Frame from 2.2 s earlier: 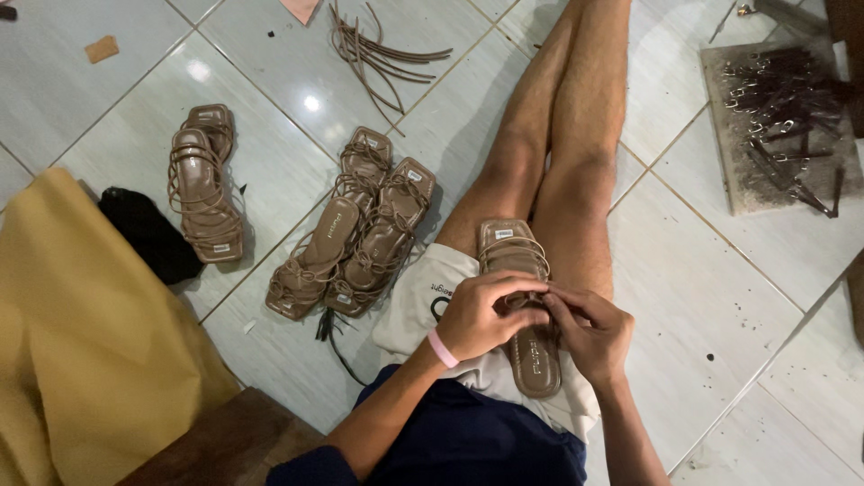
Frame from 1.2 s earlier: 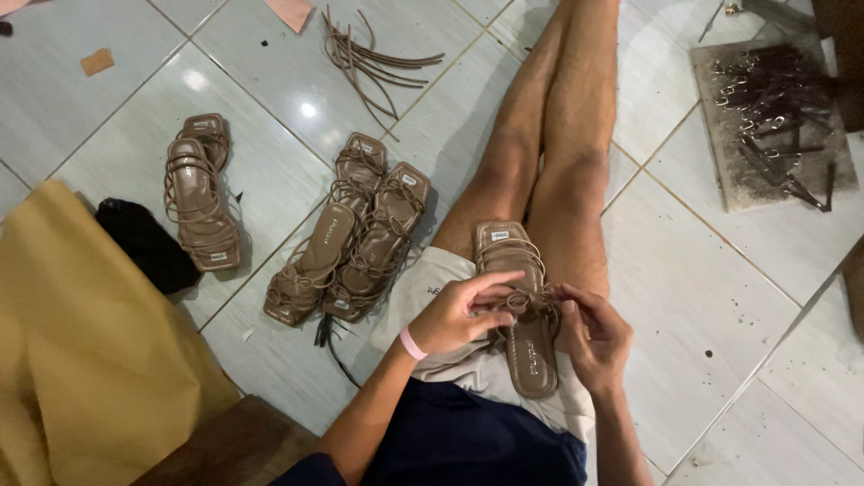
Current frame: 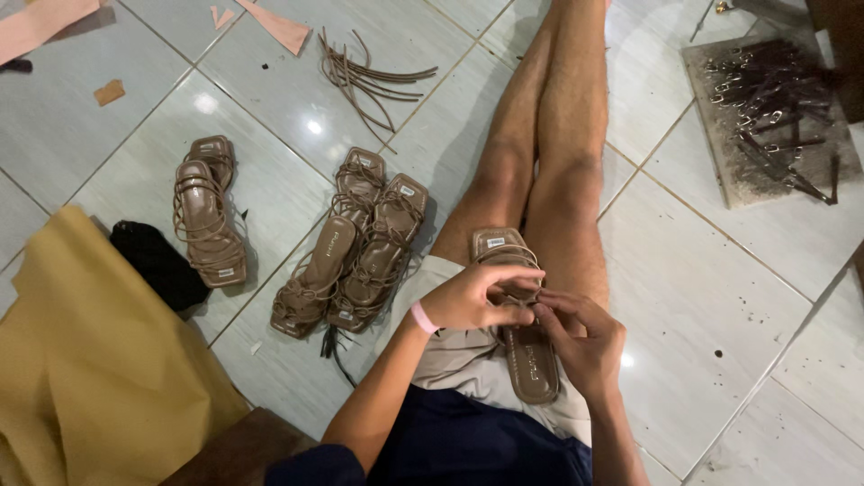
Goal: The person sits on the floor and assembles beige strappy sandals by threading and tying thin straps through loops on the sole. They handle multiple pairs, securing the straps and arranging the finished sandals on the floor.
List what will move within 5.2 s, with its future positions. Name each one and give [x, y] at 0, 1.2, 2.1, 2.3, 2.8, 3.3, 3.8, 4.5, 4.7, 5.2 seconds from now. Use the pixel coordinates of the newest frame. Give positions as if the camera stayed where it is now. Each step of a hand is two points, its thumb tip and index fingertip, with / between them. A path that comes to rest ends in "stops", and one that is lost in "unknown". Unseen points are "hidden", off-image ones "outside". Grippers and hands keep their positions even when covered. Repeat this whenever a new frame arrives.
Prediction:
beige strappy sandal: [518, 316] [527, 320] [472, 300] [460, 277] [476, 293] [541, 310] [597, 324] [555, 302] stops
thin brown strap: hidden hidden hidden hidden hidden hidden [409, 40] [551, 232] [572, 259] [596, 265]
bundle of thin brown straps: [365, 80] [365, 80] [365, 80] [365, 80] [365, 80] [398, 124] [394, 113] stops
left hand: [529, 321]/[544, 275] [511, 316]/[513, 283] [398, 143]/[379, 140] [382, 136]/[364, 141] [359, 135]/[360, 127] [366, 141]/[364, 135] [389, 114]/[389, 92] [566, 284]/[565, 275] [573, 285]/[569, 272] [598, 276]/[592, 263]
right hand: [541, 308]/[544, 294] [546, 315]/[557, 292] [475, 305]/[494, 271] [473, 298]/[492, 265] [482, 296]/[502, 266] [545, 323]/[568, 300] [527, 313]/[546, 294] [550, 341]/[553, 323] [562, 322]/[565, 326] [564, 302]/[561, 295]

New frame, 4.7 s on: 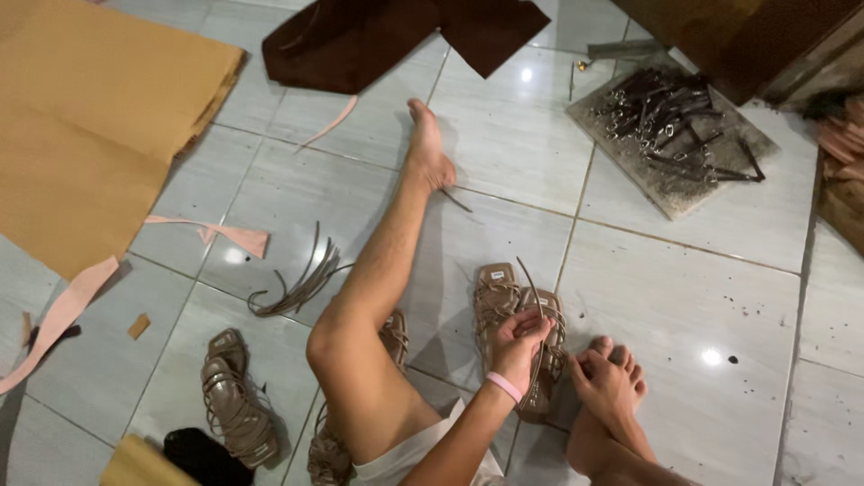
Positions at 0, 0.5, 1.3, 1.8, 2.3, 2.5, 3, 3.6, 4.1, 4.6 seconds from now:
thin brown strap: [535, 300] [560, 295] [608, 259] [561, 269] [561, 268] [561, 268] [571, 251] [532, 250] [523, 262] [526, 262]
left hand: [546, 324]/[540, 312] [559, 308]/[551, 297] [519, 323]/[519, 315] [542, 340]/[539, 339] [523, 308]/[520, 305] [523, 310]/[520, 304] [518, 313]/[516, 304] [516, 318]/[531, 307] [536, 331]/[546, 327] [542, 331]/[551, 326]
right hand: [569, 359]/[578, 360] [550, 342]/[548, 335] [584, 289]/[584, 288] [558, 328]/[559, 314] [570, 308]/[580, 301] [569, 302]/[579, 300] [572, 289]/[581, 272] [540, 290]/[542, 277] [542, 299]/[543, 292] [542, 297]/[543, 294]

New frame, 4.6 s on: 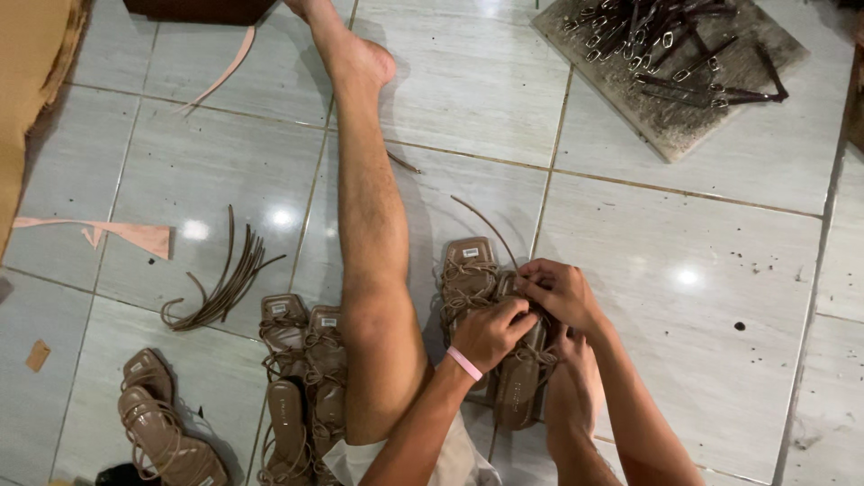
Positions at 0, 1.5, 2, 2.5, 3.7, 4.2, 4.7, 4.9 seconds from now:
beige strappy sandal: [521, 354] [556, 303] [549, 297] [549, 294] [539, 293] [541, 293] stops
thin brown strap: [499, 239] [556, 261] [544, 271] [531, 279] [523, 269] [536, 264] [578, 287] [580, 266]
left hand: [523, 322]/[532, 317] [531, 256]/[527, 254] [532, 265]/[531, 261] [521, 268]/[519, 268] stops
right hand: [521, 281]/[522, 274] [579, 281]/[579, 274] [609, 353]/[603, 336] [534, 326]/[525, 314] [540, 275]/[538, 257] [552, 273]/[555, 267] [618, 297]/[618, 296] [629, 279]/[632, 265]

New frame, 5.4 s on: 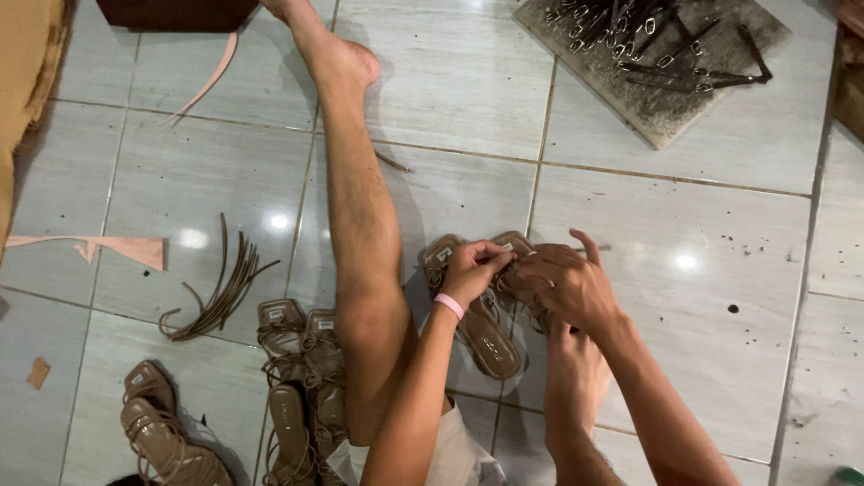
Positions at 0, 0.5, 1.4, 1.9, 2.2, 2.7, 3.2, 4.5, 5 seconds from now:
thin brown strap: [553, 252] [563, 241] [576, 268] [577, 270] [580, 273] [593, 271] [592, 271] [547, 256] [546, 262]
left hand: [508, 257]/[508, 255] [514, 257]/[513, 257] [528, 275]/[519, 240] [521, 263]/[523, 250] [517, 260]/[521, 248] [526, 270]/[519, 243] [525, 263]/[526, 249] [521, 263]/[517, 248] [519, 263]/[515, 250]
right hand: [533, 277]/[522, 270] [554, 252]/[551, 244] [561, 273]/[553, 284] [563, 276]/[557, 281] [566, 279]/[557, 282] [577, 271]/[564, 272] [581, 273]/[566, 277] [565, 256]/[555, 247] [563, 259]/[547, 250]

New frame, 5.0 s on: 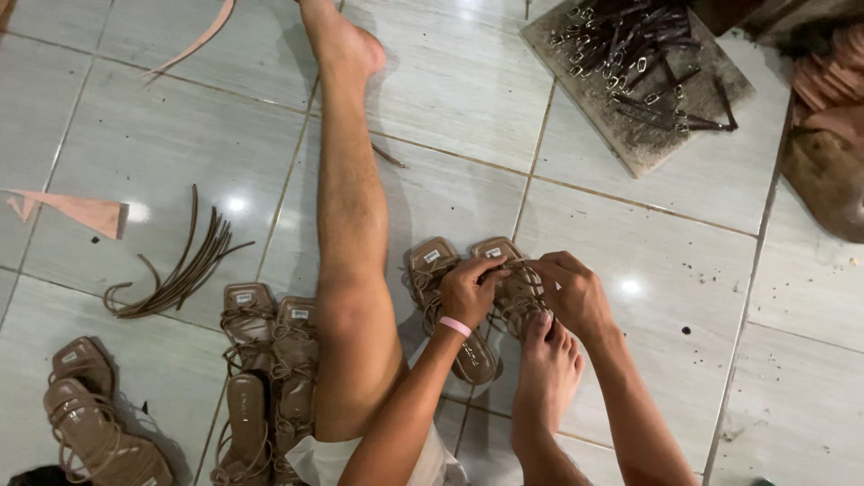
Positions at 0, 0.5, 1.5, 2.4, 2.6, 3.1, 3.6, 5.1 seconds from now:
thin brown strap: [529, 273] [523, 272] [527, 277] [512, 270] [514, 272] [521, 273] [513, 277] [506, 275]
left hand: [503, 271]/[502, 258] [505, 275]/[506, 259] [508, 276]/[509, 262] [471, 281]/[471, 278] [475, 315]/[478, 305] [491, 293]/[498, 292] [498, 284]/[504, 275] [498, 283]/[503, 275]
right hand: [546, 272]/[532, 262] [541, 266]/[527, 257] [526, 269]/[516, 258] [513, 278]/[510, 258] stops

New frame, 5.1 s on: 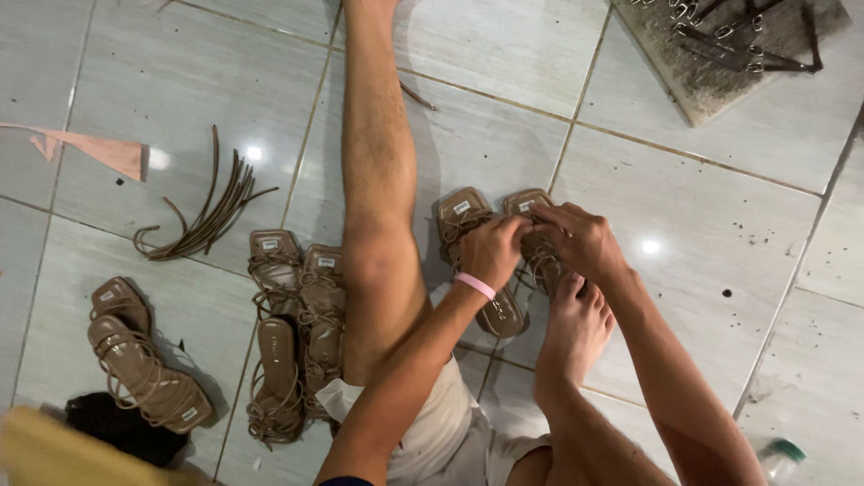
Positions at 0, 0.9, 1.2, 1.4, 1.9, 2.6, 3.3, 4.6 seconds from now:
left hand: [522, 231]/[528, 223] [530, 227]/[526, 209] [517, 230]/[523, 217] [521, 230]/[529, 221] [532, 232]/[536, 206] [546, 233]/[532, 215] [542, 223]/[530, 218] [534, 212]/[525, 211]
right hand: [544, 226]/[536, 203] [546, 233]/[544, 202] [562, 219]/[554, 205] [565, 220]/[557, 211] [561, 214]/[550, 205] [554, 219]/[546, 209] [557, 212]/[548, 203] [536, 225]/[537, 209]

